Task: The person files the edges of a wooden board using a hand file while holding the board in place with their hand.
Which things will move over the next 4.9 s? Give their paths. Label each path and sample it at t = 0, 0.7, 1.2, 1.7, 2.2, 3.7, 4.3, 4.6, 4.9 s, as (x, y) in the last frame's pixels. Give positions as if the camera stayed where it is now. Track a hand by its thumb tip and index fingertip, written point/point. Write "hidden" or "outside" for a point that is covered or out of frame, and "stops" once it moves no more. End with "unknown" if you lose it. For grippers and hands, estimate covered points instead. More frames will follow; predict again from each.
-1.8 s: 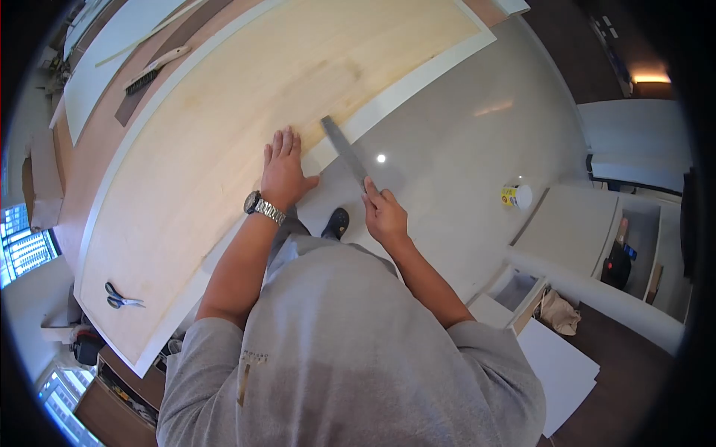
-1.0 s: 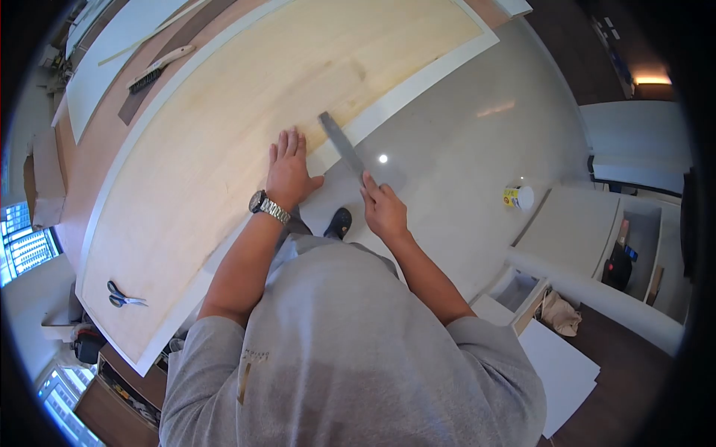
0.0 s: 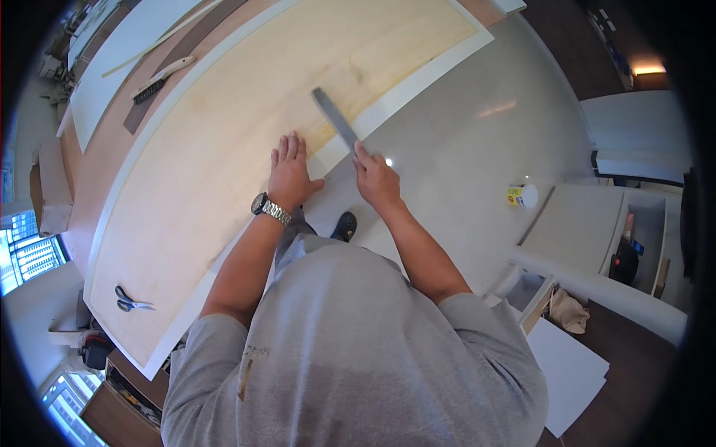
metal hand file: (346, 132) (366, 128) (374, 107) (380, 112) (380, 136) (386, 102) (400, 136) (395, 102) (393, 97)
left hand: (319, 183)/(298, 138) (338, 167)/(317, 128) (336, 168)/(317, 130) unknown
right hand: (355, 165)/(354, 146) (374, 158)/(375, 139) (379, 137)/(380, 121) (387, 143)/(387, 126) (387, 165)/(386, 148) (393, 133)/(393, 119) (405, 160)/(404, 145) (401, 129)/(401, 114) (397, 122)/(398, 106)

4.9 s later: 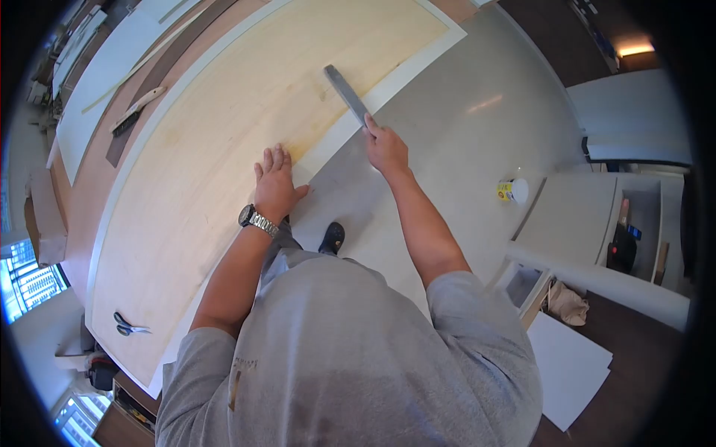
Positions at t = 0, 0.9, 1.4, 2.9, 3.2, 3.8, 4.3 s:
metal hand file: (359, 110) (353, 132) (349, 153) (330, 168) (378, 138) (439, 246) (413, 200)
right hand: (365, 135)/(365, 119) (362, 160)/(361, 144) (357, 177)/(356, 159) (342, 193)/(340, 177) (379, 171)/(384, 153) (434, 263)/(442, 251) (411, 218)/(426, 199)

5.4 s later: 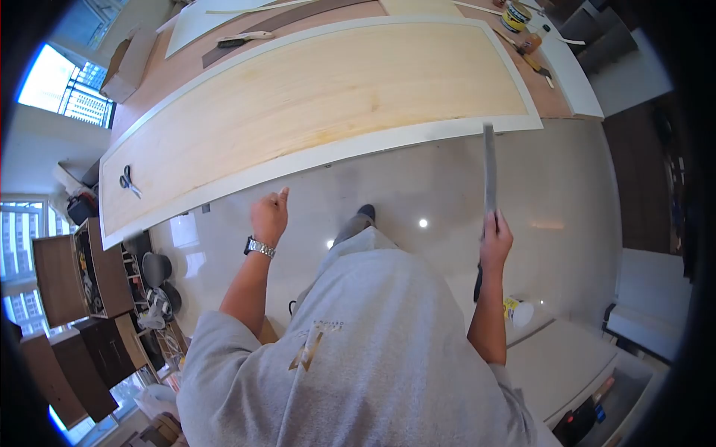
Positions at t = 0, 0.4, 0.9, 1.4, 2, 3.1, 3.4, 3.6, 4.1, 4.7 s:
metal hand file: (490, 207) (391, 101) (334, 118) (358, 144) (368, 186) (413, 144) (399, 172) (419, 137) (405, 147) (399, 133)
left hand: (284, 196)/(278, 199) (395, 164)/(379, 135) (342, 147)/(330, 144) (370, 149)/(359, 159) (383, 200)/(358, 190) (418, 174)/(410, 151) (408, 201)/(398, 179) (425, 168)/(417, 145) (415, 177)/(405, 155) (407, 162)/(395, 140)
right hand: (489, 214)/(489, 208) (395, 108)/(393, 100) (357, 106)/(354, 99) (457, 98)/(456, 83) (465, 84)/(470, 72) stops

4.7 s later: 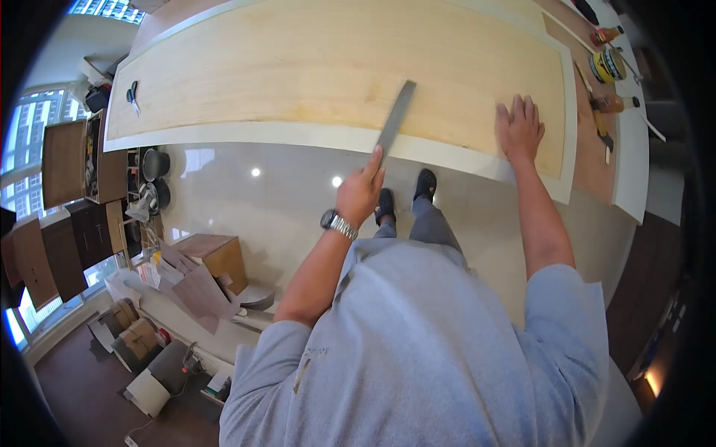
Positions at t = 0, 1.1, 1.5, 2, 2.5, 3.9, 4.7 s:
metal hand file: (386, 139) (343, 162) (353, 175) (355, 177) (361, 173) (393, 135) (365, 162)
left hand: (381, 174)/(377, 146) (351, 197)/(343, 171) (352, 210)/(348, 184) (357, 210)/(351, 184) (361, 209)/(357, 183) (392, 167)/(385, 137) (367, 193)/(361, 168)

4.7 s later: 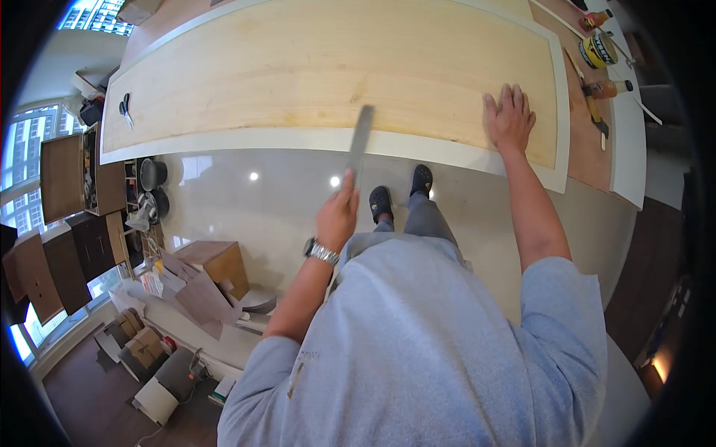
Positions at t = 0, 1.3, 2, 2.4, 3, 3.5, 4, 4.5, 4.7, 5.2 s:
metal hand file: (354, 162) (406, 155) (406, 149) (393, 168) (454, 148) (450, 145) (440, 148) (424, 155) (395, 174) (409, 157)
left hand: (357, 193)/(349, 168) (405, 188)/(400, 160) (406, 186)/(402, 161) (394, 201)/(388, 176) (445, 180)/(449, 153) (442, 177)/(444, 150) (432, 180)/(432, 153) (419, 187)/(418, 159) (396, 206)/(394, 180) (408, 188)/(404, 163)
right hand: (488, 98)/(508, 86) (498, 101)/(512, 84) (499, 101)/(516, 85) (499, 101)/(516, 85) (506, 101)/(516, 85) (511, 100)/(517, 88) (509, 100)/(517, 88) (505, 100)/(517, 88) stops

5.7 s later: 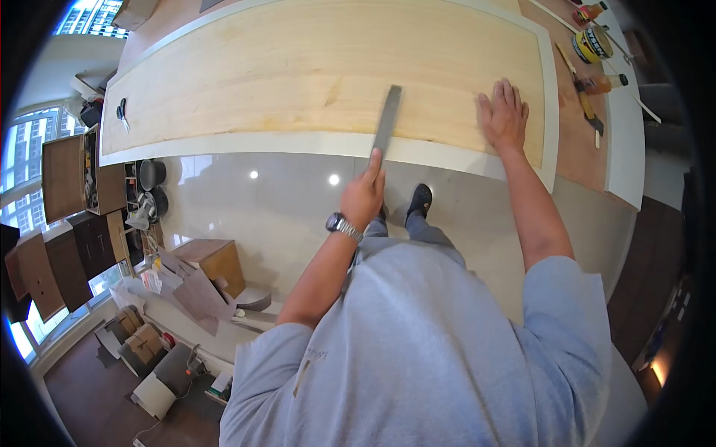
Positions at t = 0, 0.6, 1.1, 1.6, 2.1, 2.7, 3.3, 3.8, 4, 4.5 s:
metal hand file: (380, 141) (357, 160) (339, 172) (336, 168) (367, 144) (392, 143) (356, 178) (356, 176) (390, 138) (419, 149)
left hand: (380, 178)/(375, 151) (361, 189)/(354, 164) (349, 196)/(339, 171) (344, 197)/(335, 173) (369, 174)/(363, 147) (387, 177)/(384, 149) (363, 205)/(355, 179) (364, 208)/(355, 184) (390, 169)/(385, 142) (414, 182)/(413, 154)

